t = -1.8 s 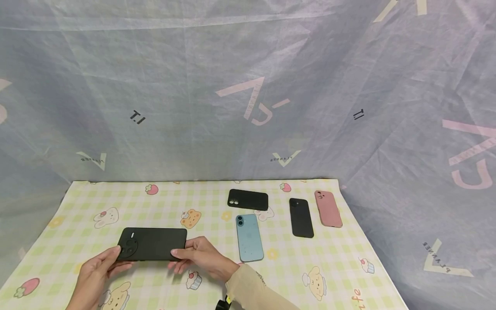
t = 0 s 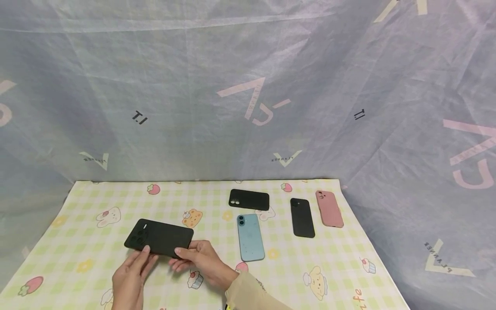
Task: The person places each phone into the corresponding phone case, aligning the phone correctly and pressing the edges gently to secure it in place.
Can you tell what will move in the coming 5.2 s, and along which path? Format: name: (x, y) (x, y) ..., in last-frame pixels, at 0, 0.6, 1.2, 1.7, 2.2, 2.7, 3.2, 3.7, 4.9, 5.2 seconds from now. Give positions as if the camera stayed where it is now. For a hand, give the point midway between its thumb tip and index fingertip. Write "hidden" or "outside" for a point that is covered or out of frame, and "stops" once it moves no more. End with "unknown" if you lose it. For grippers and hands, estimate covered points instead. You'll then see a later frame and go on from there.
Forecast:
large phone in black case: (159, 238) (158, 240) (153, 241) (146, 241) (139, 242) stops
left hand: (150, 246) (154, 246) (145, 241) (132, 235) unknown
right hand: (172, 253) (166, 263) (170, 265) (186, 262) (215, 243) (244, 221) (260, 201) (259, 194) (256, 198) (256, 198)

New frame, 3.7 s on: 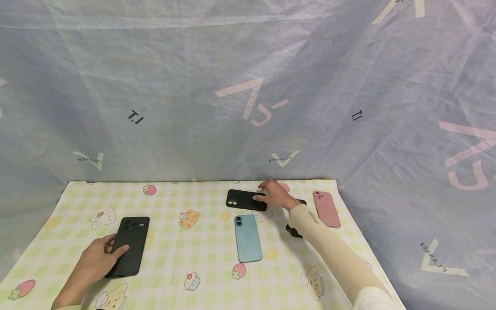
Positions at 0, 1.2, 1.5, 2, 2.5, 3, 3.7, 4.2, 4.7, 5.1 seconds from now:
translucent black phone case: (246, 200) (247, 199) (247, 199) (248, 198) (249, 200) (249, 204) (252, 213) (263, 225) (272, 233) (271, 236)
left hand: (121, 240) (118, 242) (119, 243) (120, 246) (125, 246) (151, 242) (201, 245) (229, 230) (244, 228) (245, 230)
right hand: (256, 195) (254, 198) (253, 199) (257, 195) (260, 196) (260, 200) (265, 213) (276, 226) (285, 235) (284, 238)

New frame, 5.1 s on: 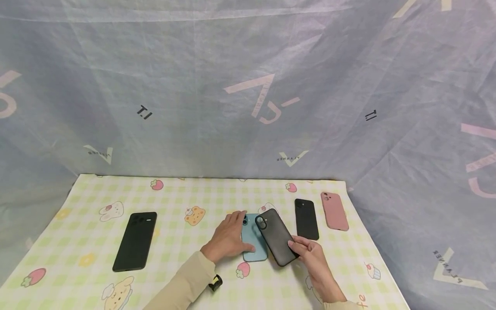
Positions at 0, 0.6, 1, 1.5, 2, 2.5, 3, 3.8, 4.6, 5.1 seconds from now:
translucent black phone case: (277, 237) (279, 236) (280, 235) (275, 237) (274, 236) (272, 236) (272, 237) (266, 236) (248, 238) (243, 239)
light blue phone: (253, 238) (254, 237) (254, 236) (251, 238) (245, 242) (242, 244) (237, 249) (222, 246) (228, 241) (227, 242)
left hand: (251, 229) (253, 229) (253, 226) (250, 229) (237, 227) (237, 239) (233, 244) (212, 239) (222, 233) (225, 234)
right hand: (291, 239) (292, 239) (293, 239) (289, 240) (286, 239) (285, 240) (285, 241) (278, 240) (258, 243) (251, 246)

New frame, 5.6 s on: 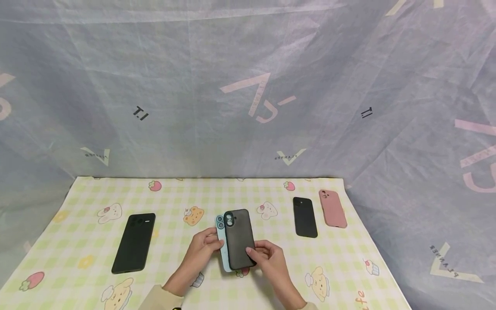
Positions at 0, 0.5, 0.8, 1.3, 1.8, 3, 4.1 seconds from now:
translucent black phone case: (240, 239) (238, 239) (238, 240) (237, 240) (235, 240) (232, 244) (234, 249)
light blue phone: (226, 243) (224, 243) (224, 243) (224, 243) (224, 245) (231, 246) (234, 249)
right hand: (248, 248) (247, 247) (247, 247) (247, 247) (245, 247) (241, 249) (239, 254)

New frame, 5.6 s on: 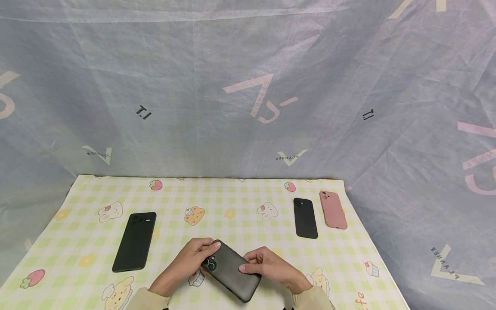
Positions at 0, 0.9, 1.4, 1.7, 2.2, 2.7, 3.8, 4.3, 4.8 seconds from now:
translucent black phone case: (231, 270) (231, 252) (231, 244) (233, 245) (236, 243) (236, 242) (236, 241) stops
light blue phone: (231, 270) (231, 252) (231, 244) (233, 245) (236, 243) (236, 242) (236, 241) stops
left hand: (221, 251) (215, 238) (214, 237) (217, 236) (218, 238) (220, 248) (219, 246) stops
right hand: (239, 271) (243, 247) (249, 239) (250, 238) (252, 236) (254, 234) (253, 235) (251, 243) (251, 246)

